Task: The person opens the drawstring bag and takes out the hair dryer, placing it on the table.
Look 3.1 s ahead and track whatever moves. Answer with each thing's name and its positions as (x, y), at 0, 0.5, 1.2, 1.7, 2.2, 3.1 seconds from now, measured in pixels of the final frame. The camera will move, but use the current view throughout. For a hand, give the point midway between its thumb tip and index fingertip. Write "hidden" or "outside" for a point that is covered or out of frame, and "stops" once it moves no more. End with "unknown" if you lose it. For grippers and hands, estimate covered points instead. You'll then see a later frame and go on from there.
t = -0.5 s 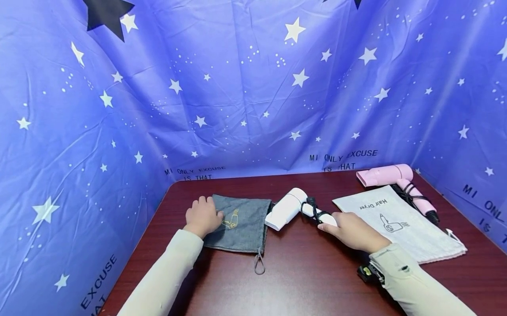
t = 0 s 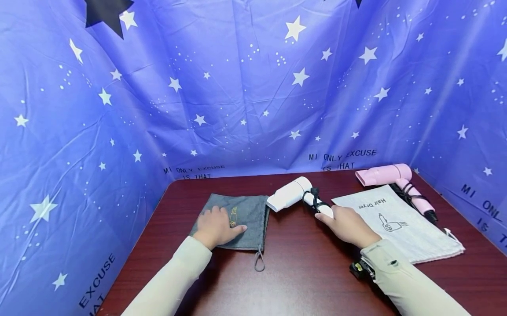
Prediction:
white hair dryer with black cord: (303, 191) (308, 182) stops
gray drawstring bag: (234, 220) (234, 219) (235, 222) (237, 224) (238, 224) (245, 226)
left hand: (240, 224) (240, 230) (239, 235) (237, 236) (229, 236) (241, 234)
right hand: (331, 220) (331, 210) (328, 205) (326, 206) (318, 195) (266, 239)

